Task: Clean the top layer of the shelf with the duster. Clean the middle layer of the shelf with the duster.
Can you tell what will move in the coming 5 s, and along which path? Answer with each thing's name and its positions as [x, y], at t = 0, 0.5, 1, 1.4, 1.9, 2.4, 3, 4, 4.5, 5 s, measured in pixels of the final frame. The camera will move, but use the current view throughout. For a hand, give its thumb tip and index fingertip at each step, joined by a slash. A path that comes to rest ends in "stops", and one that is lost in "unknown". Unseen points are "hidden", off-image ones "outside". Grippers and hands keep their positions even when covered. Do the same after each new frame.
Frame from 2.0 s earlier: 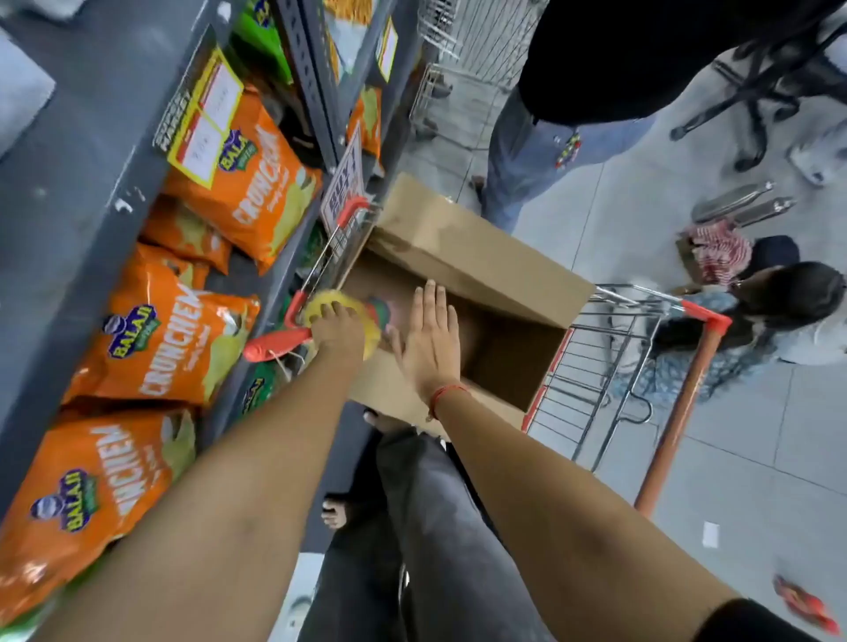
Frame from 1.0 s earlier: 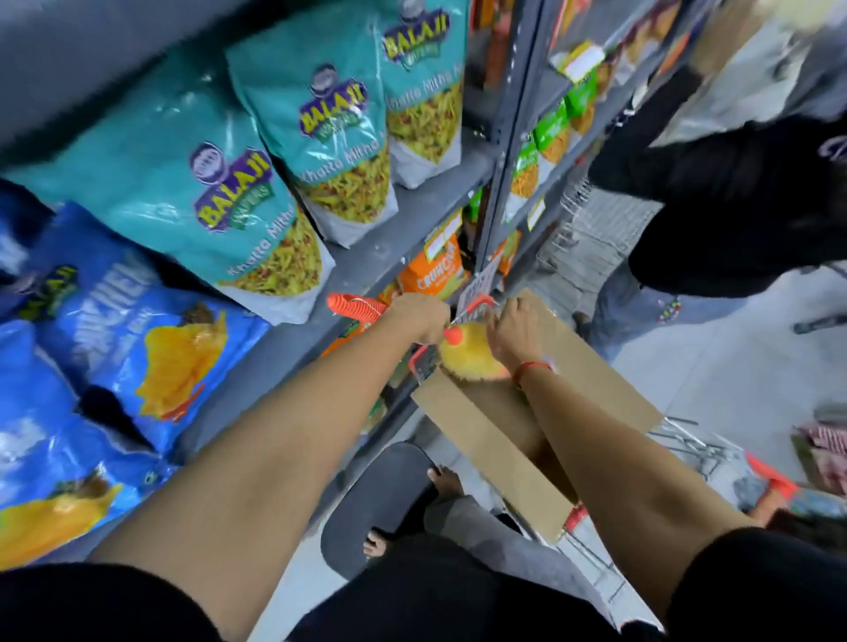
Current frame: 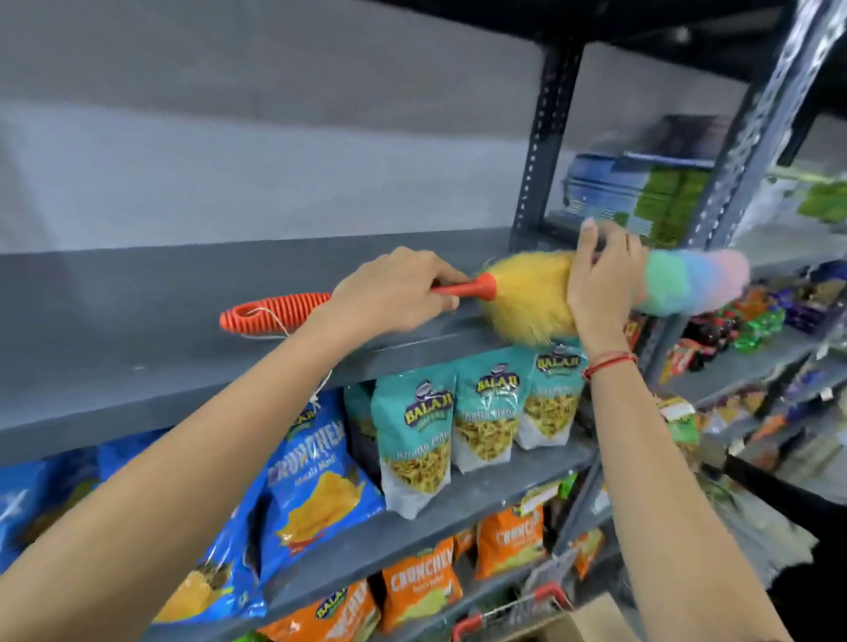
rainbow feather duster with red handle: [521, 294] [388, 289] [460, 276] [475, 277] [480, 256] [398, 277] [412, 322] [441, 347] outside outside
left hand: [460, 298]/[487, 281] [329, 296]/[348, 295] [408, 288]/[406, 278] [422, 291]/[416, 282] [444, 272]/[441, 266] [347, 301]/[339, 289] [354, 349]/[353, 344] [376, 377]/[401, 359] outside outside
right hand: [596, 222]/[597, 231] [514, 248]/[523, 253] [533, 265]/[523, 283] [530, 292]/[518, 304] [529, 292]/[515, 300] [529, 293]/[517, 301] [530, 292]/[520, 302] [523, 271]/[510, 272] [228, 317]/[233, 328] outside

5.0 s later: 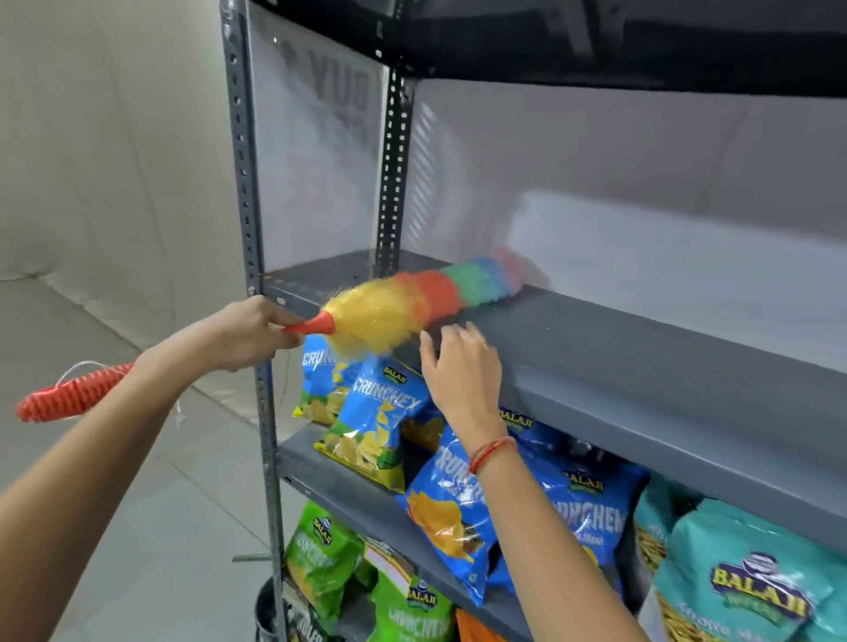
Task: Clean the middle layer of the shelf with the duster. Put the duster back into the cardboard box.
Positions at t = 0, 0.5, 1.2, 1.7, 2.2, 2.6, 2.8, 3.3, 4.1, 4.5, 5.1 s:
rainbow feather duster with red handle: [363, 318] [366, 343] [256, 282] [283, 264] [306, 290] [293, 292] [316, 284] [303, 300] [321, 301] [386, 330] [593, 408]
left hand: [295, 334]/[313, 330] [302, 355]/[319, 357] [209, 298]/[199, 294] [248, 301]/[250, 296] [267, 319]/[272, 318] [256, 317]/[256, 317] [270, 308]/[270, 310] [259, 317]/[260, 316] [278, 312]/[285, 310] [358, 342]/[369, 332] [571, 390]/[567, 405]
right hand: [427, 340]/[444, 358] [435, 336]/[447, 335] [357, 307]/[370, 316] [351, 309]/[372, 318] [350, 322]/[372, 316] [349, 323]/[374, 311] [348, 326]/[375, 313] [347, 322]/[376, 307] [363, 314]/[380, 289] [408, 297]/[424, 293] [608, 323]/[624, 339]

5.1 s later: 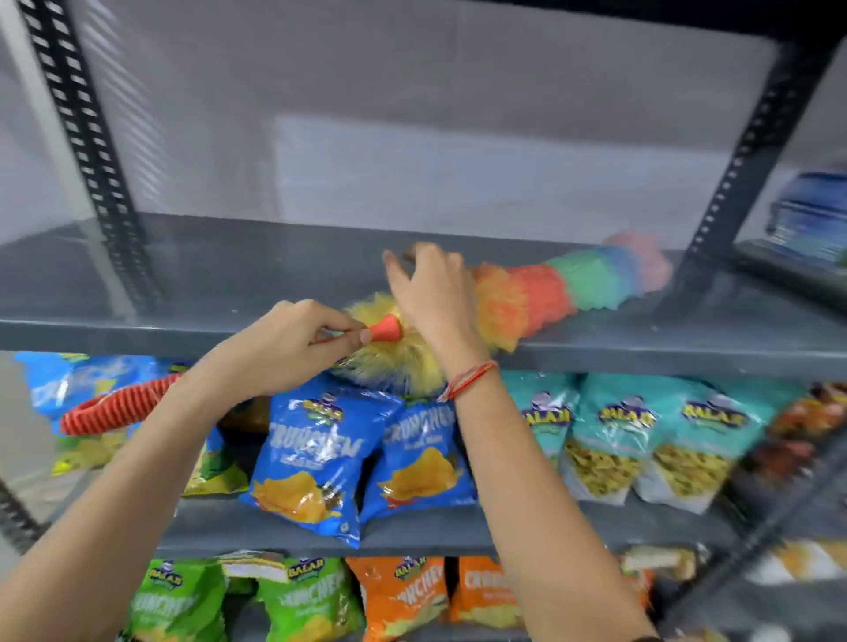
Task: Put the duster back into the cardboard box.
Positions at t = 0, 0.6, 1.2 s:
rainbow feather duster with red handle: [397, 336] outside outside
left hand: [371, 326]/[374, 342] outside outside
right hand: [390, 248]/[411, 260] [701, 565]/[707, 613] outside

